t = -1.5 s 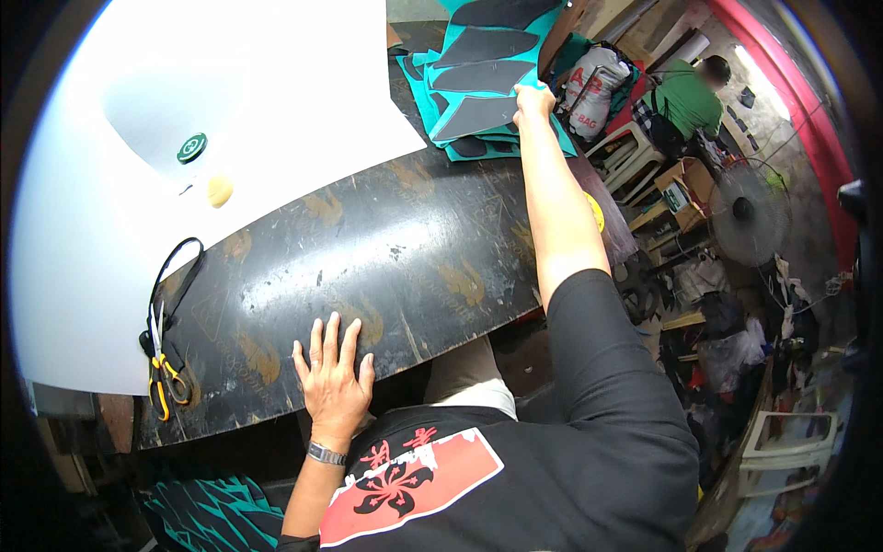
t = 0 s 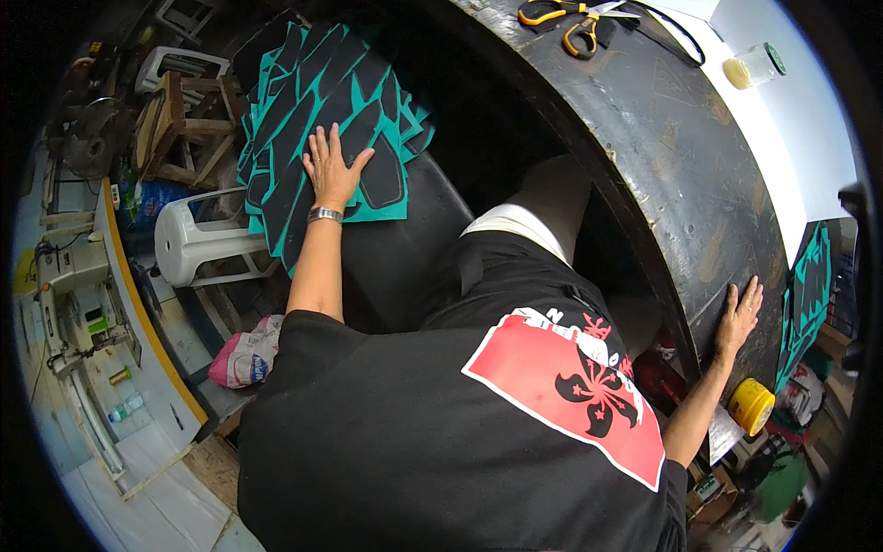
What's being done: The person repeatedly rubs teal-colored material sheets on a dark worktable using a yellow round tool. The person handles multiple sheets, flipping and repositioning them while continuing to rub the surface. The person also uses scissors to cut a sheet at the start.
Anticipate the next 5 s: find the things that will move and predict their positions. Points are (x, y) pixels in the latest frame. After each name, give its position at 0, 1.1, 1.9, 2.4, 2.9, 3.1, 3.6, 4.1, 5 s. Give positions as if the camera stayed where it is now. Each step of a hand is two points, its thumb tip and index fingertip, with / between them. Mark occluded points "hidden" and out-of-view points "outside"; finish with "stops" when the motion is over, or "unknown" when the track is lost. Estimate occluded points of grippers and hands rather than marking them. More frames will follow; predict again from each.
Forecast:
yellow round plastic jar: (751, 406) (751, 406) (747, 395) (732, 380) (769, 335) (765, 241) (731, 128) (720, 121) (679, 74)
irregular teal sheet with black patches: (315, 131) (683, 204) (729, 268) (734, 267) (727, 255) stops
right hand: (733, 288)/(756, 277) (720, 243)/(729, 189) (753, 381)/(775, 399) (726, 376)/(765, 378) (764, 317)/(792, 318) (751, 228)/(784, 215) (714, 126)/(740, 107) (699, 129)/(726, 97) (652, 90)/(680, 48)

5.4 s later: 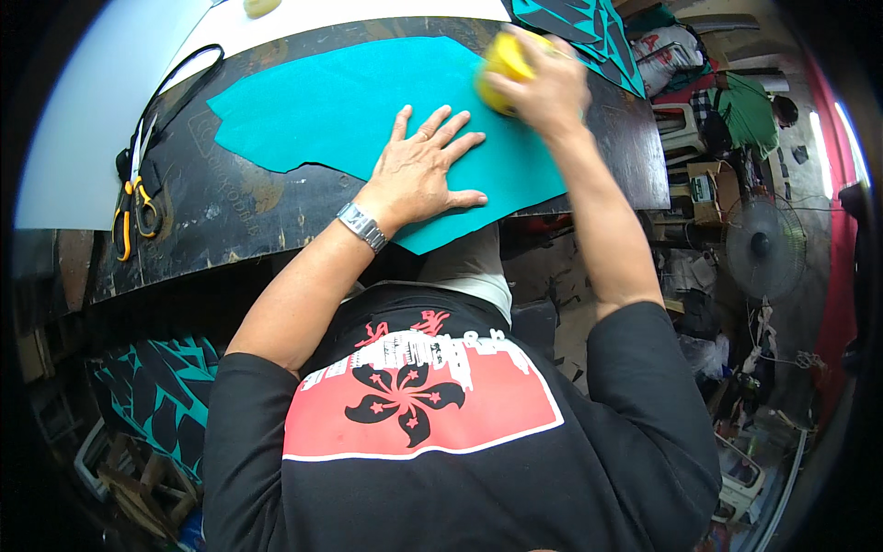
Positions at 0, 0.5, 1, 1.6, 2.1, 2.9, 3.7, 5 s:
yellow round plastic jar: (509, 72) (517, 88) (528, 115) (422, 183) (401, 150) (284, 107) (280, 86) (611, 115)
irregular teal sheet with black patches: (400, 127) (400, 127) (400, 127) (400, 127) (400, 127) (400, 127) (400, 127) (446, 189)
left hand: (482, 199)/(479, 134) (309, 88)/(326, 61) (305, 80)/(320, 52) (305, 68)/(321, 42) (310, 66)/(323, 40) (311, 81)/(322, 43) (300, 92)/(313, 54) (320, 258)/(335, 251)
right hand: (488, 78)/(506, 31) (492, 107)/(497, 50) (507, 122)/(523, 71) (420, 217)/(413, 154) (389, 191)/(392, 126) (293, 142)/(282, 87) (282, 123)/(274, 68) (594, 114)/(637, 93)

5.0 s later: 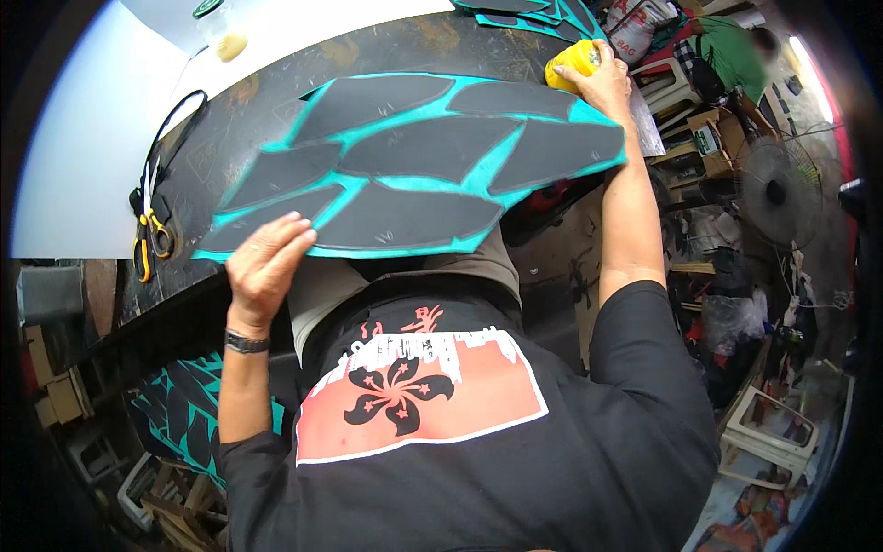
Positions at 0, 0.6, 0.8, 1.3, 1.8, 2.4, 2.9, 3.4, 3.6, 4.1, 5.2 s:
yellow round plastic jar: (574, 68) (532, 91) (433, 111) (189, 157) (569, 89) (611, 73) stops
irregular teal sheet with black patches: (411, 163) (385, 141) (373, 145) (379, 137) (385, 142) (422, 109) outside outside outside outside outside
left hand: (304, 242)/(313, 231) (338, 233)/(345, 194) (377, 237)/(399, 209) (381, 231)/(397, 210) (379, 229)/(395, 210) (350, 162)/(367, 143) (365, 206)/(372, 189) (370, 216)/(364, 187) (373, 220)/(364, 188) (384, 205)/(371, 170) (199, 404)/(191, 405)
right hand: (557, 71)/(594, 40) (529, 111)/(538, 47) (428, 142)/(413, 74) (208, 186)/(169, 151) (555, 86)/(580, 48) (457, 191)/(413, 126) outside outside outside outside (475, 64)/(472, 41)

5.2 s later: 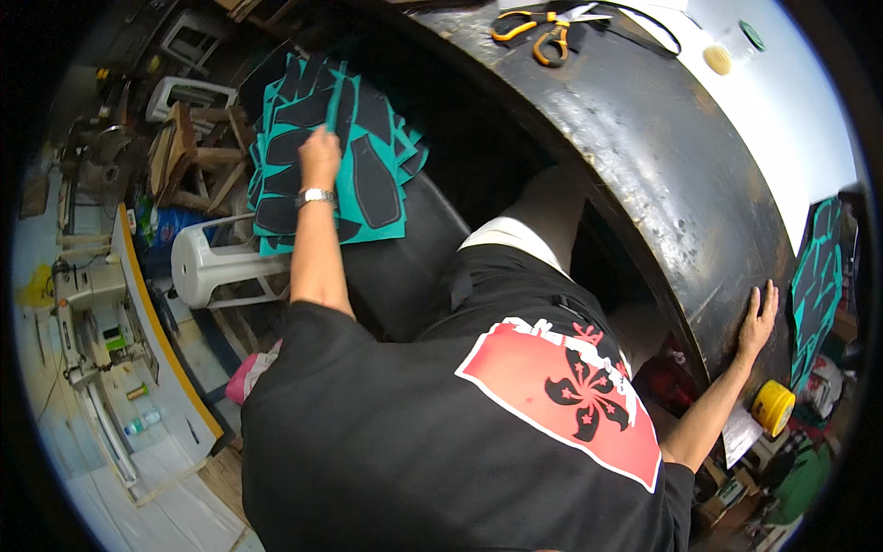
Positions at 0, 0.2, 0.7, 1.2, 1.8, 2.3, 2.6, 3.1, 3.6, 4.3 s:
yellow round plastic jar: (773, 407) (773, 407) (771, 399) (770, 390) (753, 374) (775, 283) (775, 281) (775, 281) (775, 281) (714, 89)
rectangular teal sheet with black patches: (301, 163) (267, 92) (726, 233) (786, 271) (719, 234) (702, 234) stops
left hand: (336, 133)/(328, 124) (234, 110)/(235, 99) (680, 271)/(703, 284) unknown
right hand: (757, 290)/(771, 279) (776, 341)/(801, 342) (761, 391)/(782, 406) (770, 376)/(793, 388) (732, 373)/(774, 370) (747, 274)/(790, 262) (811, 308)/(817, 337) (822, 356)/(829, 361) (808, 294)/(829, 287) (692, 90)/(719, 67)

